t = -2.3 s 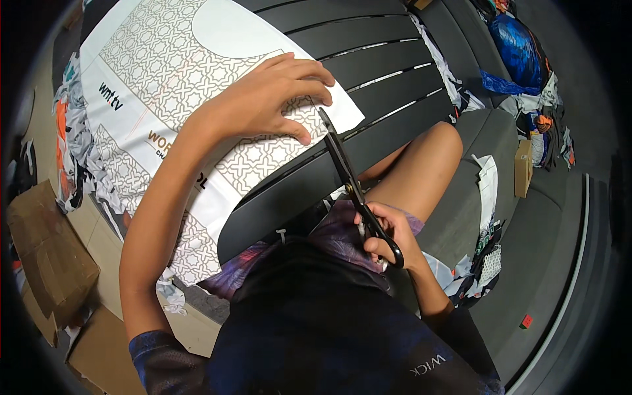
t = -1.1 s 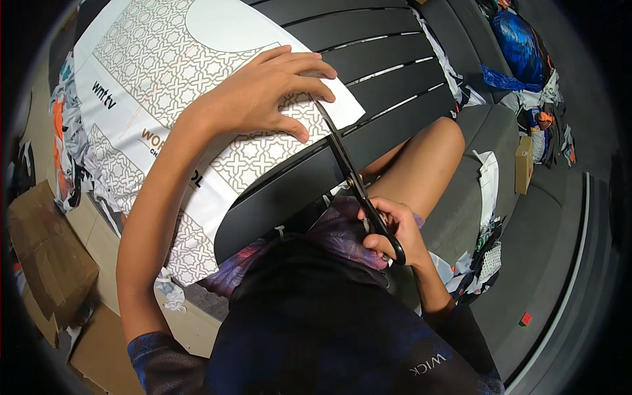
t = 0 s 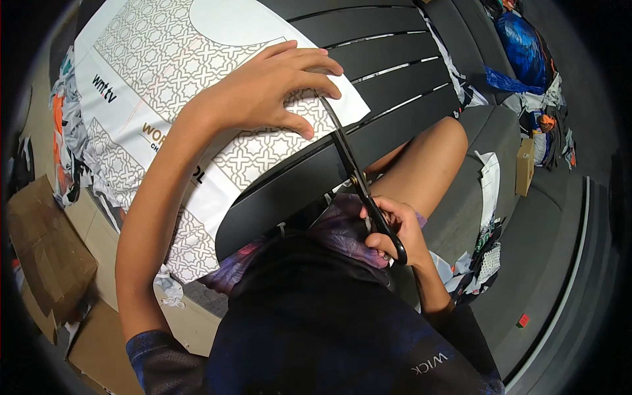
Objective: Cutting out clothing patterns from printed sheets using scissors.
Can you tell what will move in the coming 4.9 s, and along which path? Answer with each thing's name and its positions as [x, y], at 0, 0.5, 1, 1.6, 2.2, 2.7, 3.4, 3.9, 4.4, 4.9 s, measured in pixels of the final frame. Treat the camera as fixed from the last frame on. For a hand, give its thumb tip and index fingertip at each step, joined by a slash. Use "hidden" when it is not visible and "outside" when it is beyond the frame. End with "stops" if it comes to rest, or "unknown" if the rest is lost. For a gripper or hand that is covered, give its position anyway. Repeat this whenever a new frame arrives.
large black scissors: [357, 181] [359, 184] [369, 210] [358, 209] [361, 205] [363, 202] [363, 203] [365, 200] [366, 206] [358, 187]
right hand: [360, 243]/[362, 215] [362, 245]/[366, 221] [373, 268]/[374, 246] [353, 276]/[363, 241] [356, 265]/[364, 238] [360, 260]/[366, 237] [362, 263]/[368, 240] [365, 268]/[367, 240] [376, 269]/[369, 244] [358, 258]/[361, 227]

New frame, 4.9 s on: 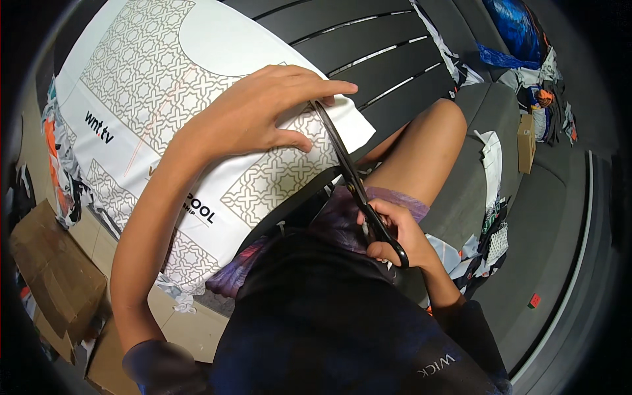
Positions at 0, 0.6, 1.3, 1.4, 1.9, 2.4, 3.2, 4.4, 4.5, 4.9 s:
large black scissors: [354, 183] [355, 181] [356, 181] [355, 181] [355, 185] [365, 210] [354, 217] [347, 206] stops
white patterned fabric sheet: [187, 155] [186, 155] [186, 155] [186, 155] [186, 156] [198, 168] [210, 177] [203, 175] stops
left hand: [312, 158]/[351, 89] [312, 159]/[350, 88] [312, 157]/[351, 86] [313, 157]/[351, 85] [313, 160]/[350, 87] [334, 179]/[368, 103] [331, 160]/[324, 113] [302, 155]/[340, 110] [304, 154]/[336, 107] [302, 162]/[323, 119]
right hand: [360, 256]/[362, 222] [355, 252]/[361, 218] [361, 246]/[363, 221] [360, 247]/[364, 221] [358, 248]/[364, 224] [369, 268]/[372, 246] [368, 285]/[371, 254] [345, 270]/[360, 237] stops

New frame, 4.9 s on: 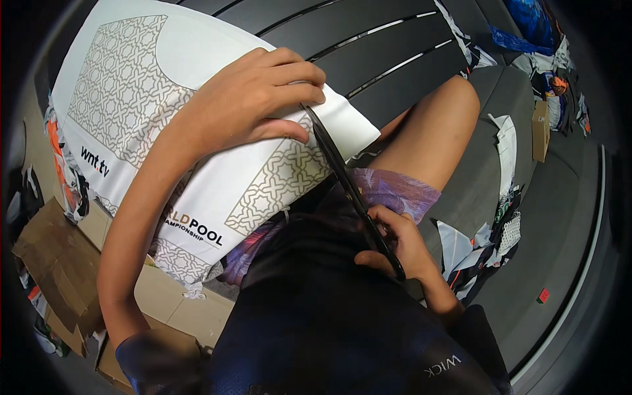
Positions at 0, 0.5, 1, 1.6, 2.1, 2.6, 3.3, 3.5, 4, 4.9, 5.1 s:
large black scissors: [352, 192] [350, 190] [350, 186] [350, 190] [355, 195] [357, 182] [350, 174] [350, 176] [350, 180] [356, 182] [357, 181]
left hand: [299, 144]/[320, 96] [293, 145]/[320, 94] [294, 143]/[320, 93] [295, 145]/[318, 93] [300, 139]/[327, 88] [296, 115]/[326, 68] [290, 127]/[311, 81] [289, 126]/[312, 79] [291, 130]/[314, 79] [301, 137]/[323, 85] [299, 138]/[321, 86]
right hand: [351, 262]/[366, 226] [350, 258]/[365, 227] [347, 257]/[364, 227] [348, 258]/[364, 229] [357, 262]/[365, 234] [361, 255]/[366, 221] [353, 243]/[365, 211] [349, 246]/[365, 213] [346, 246]/[364, 218] [364, 246]/[368, 221] [366, 246]/[373, 221]

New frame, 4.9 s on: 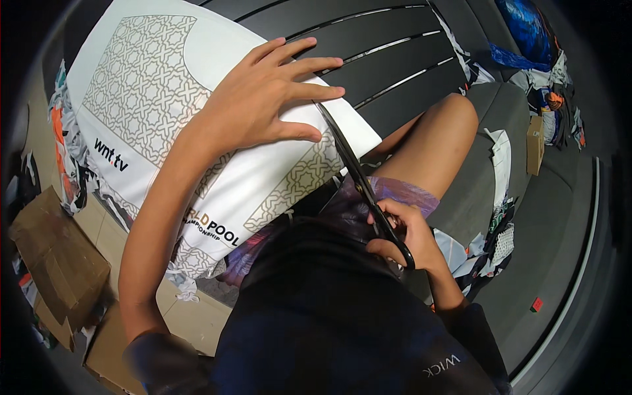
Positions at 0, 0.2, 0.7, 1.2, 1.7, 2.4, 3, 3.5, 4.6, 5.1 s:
large black scissors: [361, 186] [362, 185] [365, 190] [366, 190] [368, 188] [366, 193] [367, 196] stops
right hand: [367, 247]/[371, 223] [369, 247]/[377, 223] [371, 251]/[380, 227] [372, 253]/[379, 228] [372, 253]/[379, 225] [373, 256]/[379, 229] [367, 260]/[380, 230] [369, 264]/[381, 233] [366, 263]/[377, 232] [368, 266]/[378, 238]

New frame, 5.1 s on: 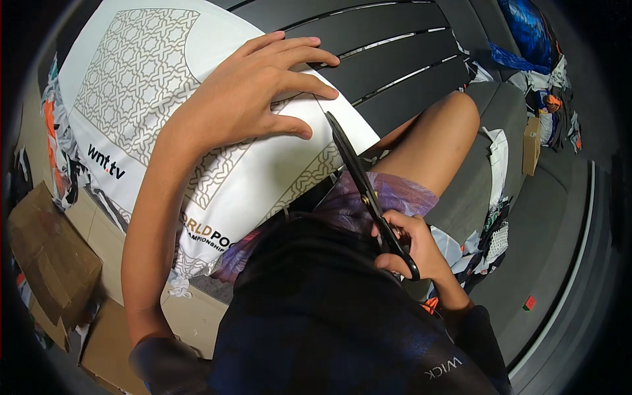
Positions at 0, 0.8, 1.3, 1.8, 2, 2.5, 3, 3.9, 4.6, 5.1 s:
large black scissors: [368, 197] [364, 190] [366, 190] [365, 184] [367, 189] [367, 181] [366, 176] [374, 174] [375, 168] [375, 166]
right hand: [368, 264]/[378, 235] [364, 257]/[375, 228] [369, 262]/[376, 231] [365, 253]/[374, 223] [369, 254]/[378, 227] [369, 250]/[376, 222] [369, 243]/[379, 217] [379, 243]/[386, 212] [386, 238]/[391, 205] [391, 233]/[389, 203]

